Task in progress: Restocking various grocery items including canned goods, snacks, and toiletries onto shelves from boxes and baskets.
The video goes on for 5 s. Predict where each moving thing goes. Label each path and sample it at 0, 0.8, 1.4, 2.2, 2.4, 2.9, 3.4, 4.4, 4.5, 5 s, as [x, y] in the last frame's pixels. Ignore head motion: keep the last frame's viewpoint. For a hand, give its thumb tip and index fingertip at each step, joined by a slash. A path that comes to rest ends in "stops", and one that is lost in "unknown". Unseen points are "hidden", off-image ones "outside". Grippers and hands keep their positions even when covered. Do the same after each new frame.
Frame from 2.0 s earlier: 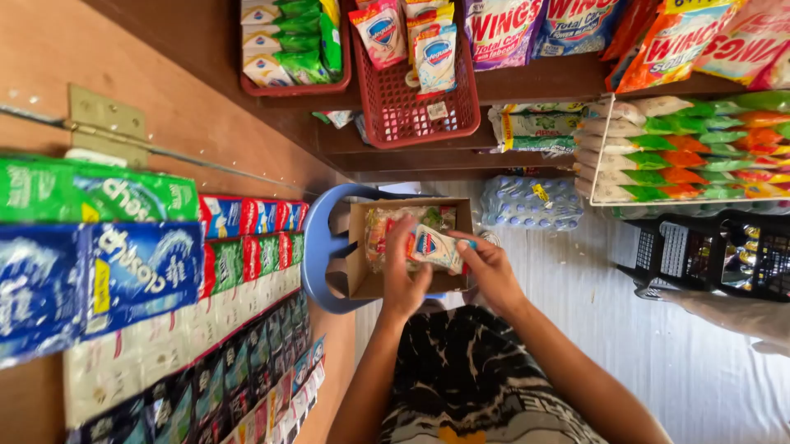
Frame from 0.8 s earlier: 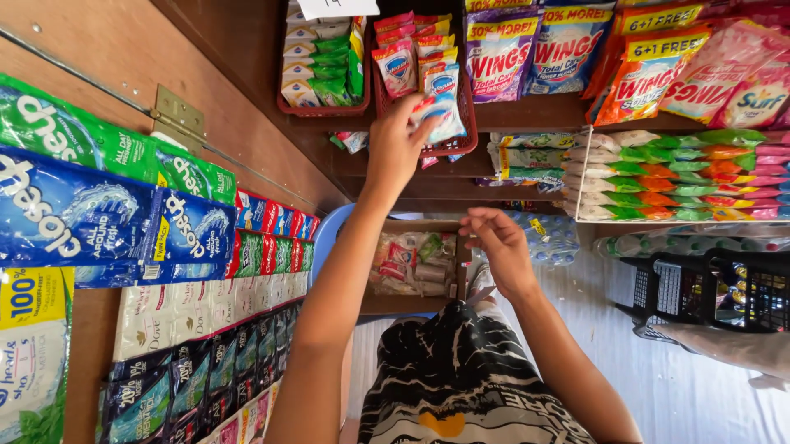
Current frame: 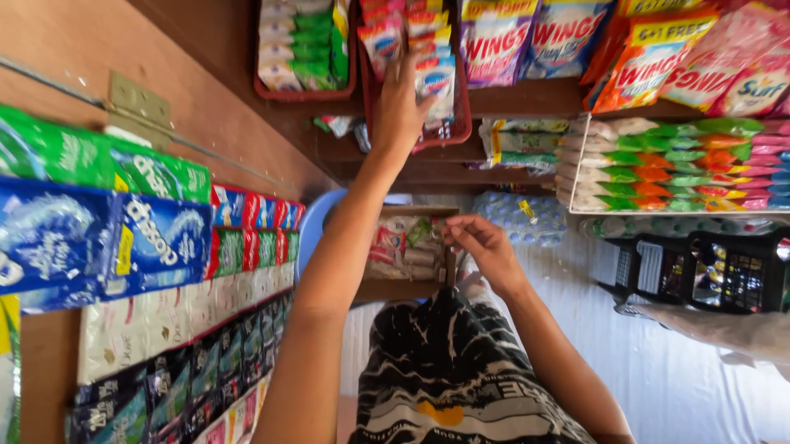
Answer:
green sachet: [420, 231] [420, 231] [412, 228] [477, 245] [532, 241] [752, 203] outside outside outside outside
left hand: [436, 94]/[419, 51] [383, 255]/[380, 251] [412, 242]/[416, 235] [463, 266]/[468, 261] [505, 263]/[516, 258] [659, 206]/[658, 194] [765, 173]/[764, 177] [700, 197]/[696, 196] [691, 195]/[687, 193] [605, 212]/[592, 183]
right hand: [456, 231]/[447, 223] [427, 253]/[420, 253] [420, 257]/[414, 254] [476, 245]/[468, 248] [518, 245]/[504, 241] [735, 225]/[724, 194] outside outside outside [626, 228]/[622, 195]

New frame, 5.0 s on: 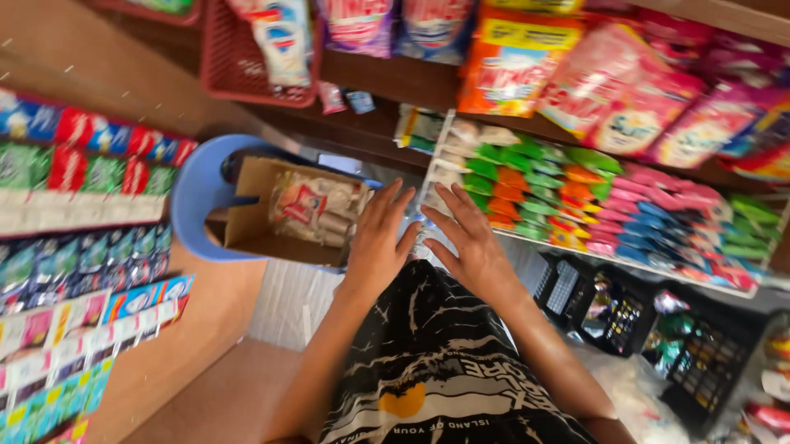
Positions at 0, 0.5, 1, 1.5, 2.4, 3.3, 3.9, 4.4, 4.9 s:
pink Safeguard soap packet: [306, 201] [306, 201] [306, 201] [308, 205] [281, 207] [241, 214] [232, 209] [240, 205] [222, 152]
left hand: [418, 223]/[408, 189] [277, 247]/[277, 237] [244, 213]/[239, 203] [314, 211]/[301, 199] [273, 208]/[265, 193] [173, 214]/[207, 227] [185, 232]/[200, 233] [199, 242]/[210, 255] [192, 227]/[201, 227]
right hand: [426, 244]/[424, 209] [323, 236]/[312, 230] [260, 214]/[246, 187] [254, 231]/[247, 213] [274, 205]/[281, 196] [237, 191]/[238, 195] [227, 180]/[227, 182] [240, 169]/[235, 177] [209, 138]/[212, 133]

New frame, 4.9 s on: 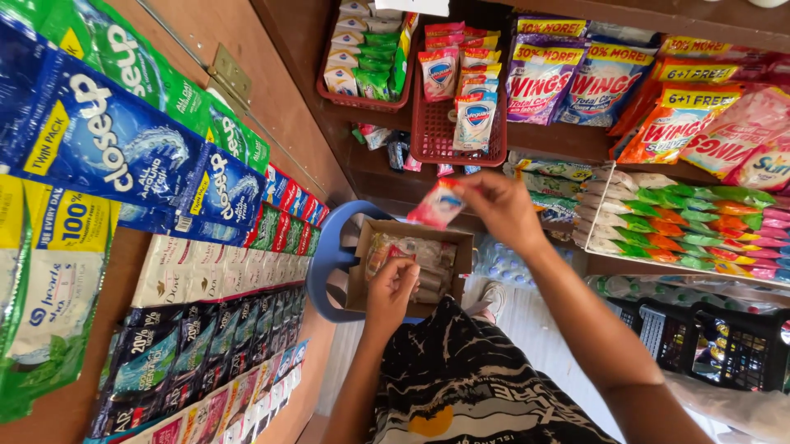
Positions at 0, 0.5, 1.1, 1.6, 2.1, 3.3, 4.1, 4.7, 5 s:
pink Safeguard soap packet: [438, 205] [440, 94] [439, 89] [446, 88] stops
left hand: [418, 270]/[419, 271] [390, 279]/[392, 278] [393, 280]/[392, 279] [395, 283]/[394, 282] [406, 283]/[405, 281] [406, 282]/[403, 280] [421, 285]/[420, 284] [411, 287]/[410, 287] [410, 287]/[408, 286]
right hand: [459, 190]/[455, 187] [440, 71]/[444, 65] [443, 73]/[445, 69] [464, 118]/[468, 101] [479, 157]/[479, 112] [488, 153]/[452, 121] [495, 142]/[489, 123] [483, 117]/[474, 93] [486, 136]/[478, 84]

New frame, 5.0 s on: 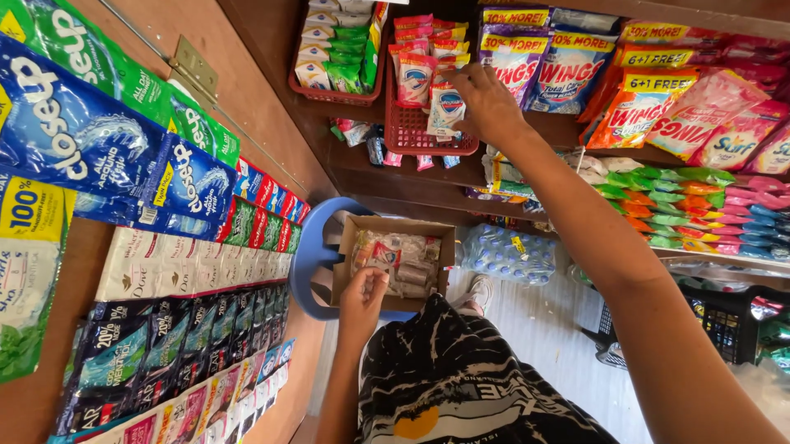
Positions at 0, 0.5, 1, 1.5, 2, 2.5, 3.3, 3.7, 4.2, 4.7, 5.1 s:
pink Safeguard soap packet: [383, 255] [383, 255] [383, 255] [383, 255] [383, 255] [385, 269] [416, 249] [406, 238] [408, 226] [410, 188] [415, 86]
left hand: [386, 278]/[385, 278] [388, 275]/[387, 275] [377, 264]/[374, 280] [396, 270]/[386, 259] [380, 256]/[380, 246] [378, 260]/[375, 255] [417, 258]/[414, 247] [372, 239]/[397, 235] [384, 239]/[398, 241] [405, 243]/[409, 242] [385, 254]/[385, 252]
right hand: [456, 126]/[445, 74] [461, 130]/[450, 76] [438, 241]/[443, 240] [422, 275]/[419, 264] [422, 283]/[419, 277] [433, 288]/[431, 283] [423, 242]/[420, 238] [434, 211]/[423, 216] [434, 194]/[430, 202] [426, 160]/[429, 160] [413, 73]/[423, 69]

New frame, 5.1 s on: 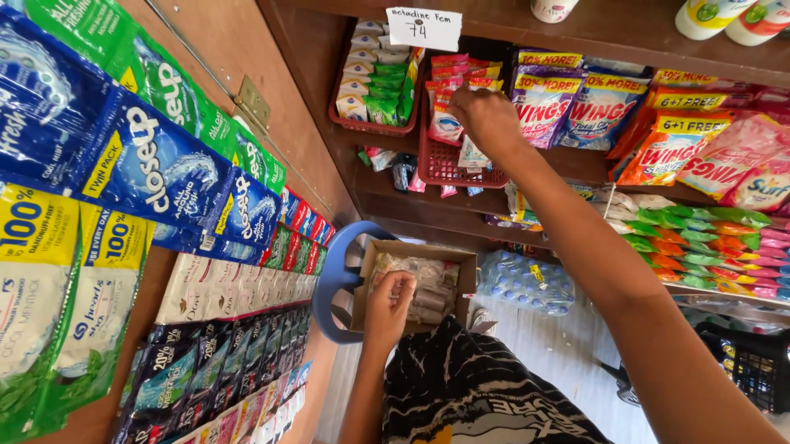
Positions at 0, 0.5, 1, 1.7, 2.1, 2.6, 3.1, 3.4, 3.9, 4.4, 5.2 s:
white and yellow soap packet: hidden hidden hidden hidden [420, 302] [419, 296] [464, 281] [492, 285] [470, 252] [483, 219] [480, 144]
left hand: [414, 282]/[414, 280] [408, 290]/[406, 288] [402, 291]/[400, 288] [429, 300]/[426, 299] [435, 304]/[433, 303] [429, 302]/[428, 301] [465, 297]/[460, 292] [500, 314]/[492, 303] [444, 265]/[451, 260] [444, 255]/[449, 250] [356, 308]/[348, 304]
right hand: [448, 108]/[457, 105] [447, 112]/[456, 83] [454, 127]/[450, 101] [457, 301]/[454, 297] [460, 316]/[456, 310] [483, 330]/[478, 326] [505, 292]/[494, 293] [498, 274]/[487, 264] [487, 252]/[481, 228] [501, 218]/[503, 197] [492, 167]/[496, 148]

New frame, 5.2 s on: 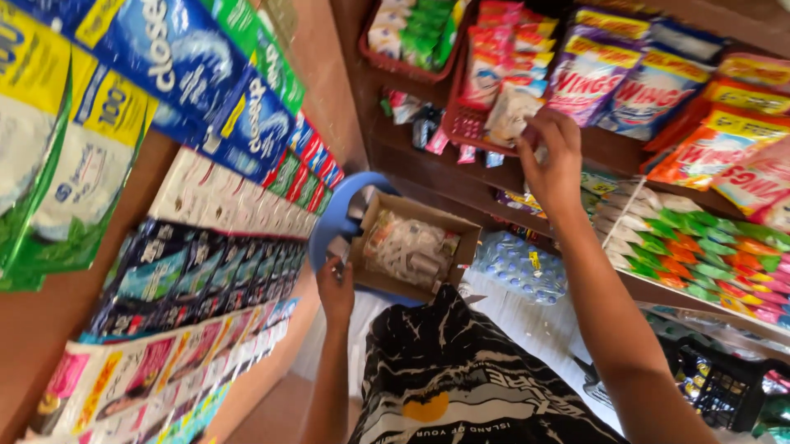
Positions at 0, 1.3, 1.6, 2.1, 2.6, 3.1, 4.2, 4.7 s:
left hand: [347, 264]/[340, 259] outside outside outside outside outside outside outside
right hand: [518, 143]/[528, 122] [447, 407]/[454, 408] outside outside outside outside outside outside

